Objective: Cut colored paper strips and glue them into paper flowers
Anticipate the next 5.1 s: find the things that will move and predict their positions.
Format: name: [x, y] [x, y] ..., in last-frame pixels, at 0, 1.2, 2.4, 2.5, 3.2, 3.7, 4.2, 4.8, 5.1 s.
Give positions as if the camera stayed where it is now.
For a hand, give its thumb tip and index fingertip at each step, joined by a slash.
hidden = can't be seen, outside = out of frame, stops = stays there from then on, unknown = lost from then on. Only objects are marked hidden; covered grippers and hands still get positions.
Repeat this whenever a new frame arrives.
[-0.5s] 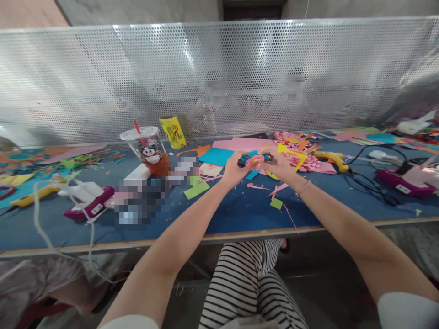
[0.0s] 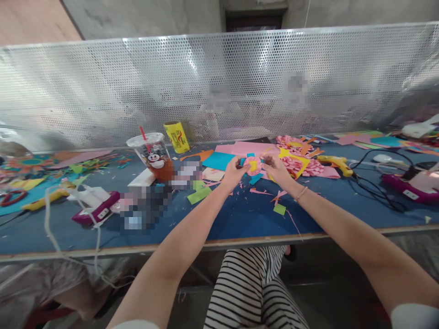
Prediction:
left hand: [251, 165]/[247, 160] [248, 165]/[240, 163] [233, 173]/[234, 169] [233, 174]/[233, 169] [240, 174]/[240, 176] [234, 172]/[235, 177] stops
right hand: [262, 165]/[264, 159] [254, 171]/[253, 167] [237, 180]/[228, 176] [238, 182]/[230, 178] [240, 186]/[230, 172] [238, 192]/[227, 176] [238, 195]/[227, 183] [240, 188]/[232, 169] [239, 193]/[229, 175]

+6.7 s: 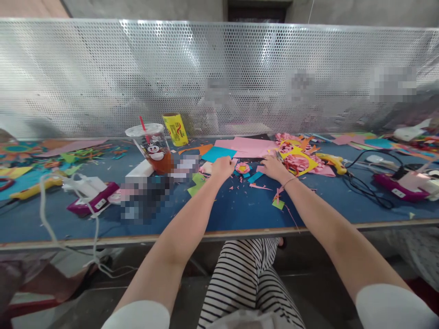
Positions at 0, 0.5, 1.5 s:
blue paper sheet: [218, 154] [209, 155] [194, 157]
right hand: [263, 167]/[260, 164] [256, 162]/[253, 160] [258, 163]/[249, 160]

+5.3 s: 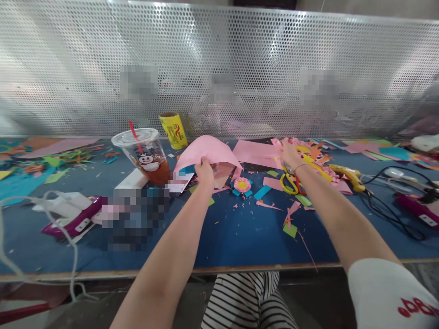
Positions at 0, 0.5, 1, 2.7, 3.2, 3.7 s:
yellow paper sheet with cutout: [314, 164] [314, 164] [314, 164] [310, 177] [317, 171] [323, 173]
right hand: [282, 148]/[280, 143] [278, 179]/[267, 174] [269, 179]/[267, 172] [308, 152]/[304, 152] [290, 171]/[292, 173] [291, 167]/[293, 174]

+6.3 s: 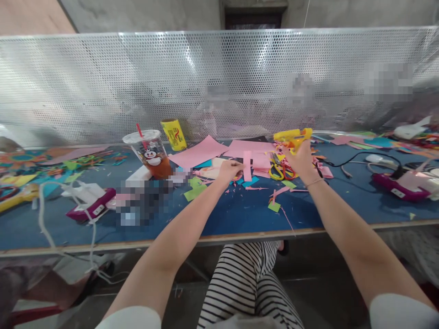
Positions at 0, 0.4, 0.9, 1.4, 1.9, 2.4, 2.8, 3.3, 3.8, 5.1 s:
yellow hot glue gun: [294, 137] [274, 145] [275, 144] [276, 144] [269, 151] [268, 152] [272, 149] [270, 164] [285, 161] [285, 161]
pink paper strip: [247, 166] [250, 168] [249, 168] [249, 165] [238, 154] [237, 154] [237, 154] [241, 155] [251, 160] [253, 163]
left hand: [245, 167]/[244, 168] [248, 169]/[246, 170] [249, 168]/[247, 169] [247, 166]/[245, 167] [236, 158]/[236, 159] [237, 157]/[235, 159] [239, 159]/[236, 159] [243, 160]/[239, 160] [251, 165]/[247, 163] [256, 167]/[248, 164]
right hand: [285, 147]/[296, 136] [273, 155]/[278, 148] [277, 154]/[280, 147] [275, 153]/[283, 146] [270, 159]/[275, 150] [271, 160]/[273, 150] [270, 158]/[278, 146] [267, 167]/[273, 157] [252, 167]/[254, 168] unknown

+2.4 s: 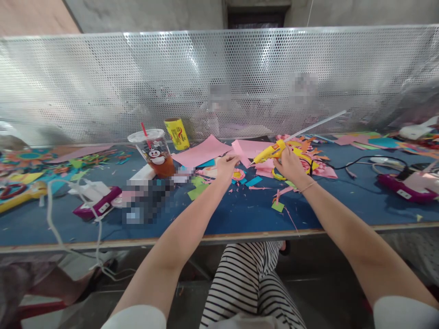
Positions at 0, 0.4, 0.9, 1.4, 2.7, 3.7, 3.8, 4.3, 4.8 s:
yellow hot glue gun: [272, 152] [275, 148] [274, 164] [290, 161] [290, 161] [278, 149] [280, 143] [275, 144] [274, 145]
pink paper strip: [241, 154] [241, 153] [245, 154] [254, 160] [257, 163] [250, 159] stops
left hand: [241, 157]/[239, 158] [242, 158]/[239, 159] [246, 159]/[243, 159] [255, 165]/[251, 163] [260, 166]/[252, 164] [249, 162]/[244, 164] stops
right hand: [275, 159]/[277, 149] [273, 157]/[282, 146] [270, 167]/[276, 157] [256, 166]/[258, 167] unknown

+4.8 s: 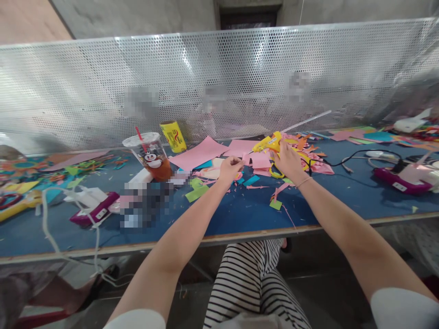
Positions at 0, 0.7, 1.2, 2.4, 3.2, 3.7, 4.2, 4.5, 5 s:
pink, yellow and blue paper flower: [237, 175] [237, 175] [237, 175] [237, 175] [238, 160] [241, 160] stops
yellow hot glue gun: [270, 143] [282, 138] hidden [330, 156] stops
pink paper strip: [247, 159] [244, 156] [243, 153] [262, 153] [256, 159] [253, 163] hidden hidden hidden
left hand: [245, 162]/[241, 165] [243, 160]/[239, 162] [242, 159]/[239, 159] [237, 176]/[233, 172] [239, 159]/[234, 158] [242, 160]/[238, 157] stops
right hand: [274, 153]/[278, 144] [280, 151]/[291, 139] unknown

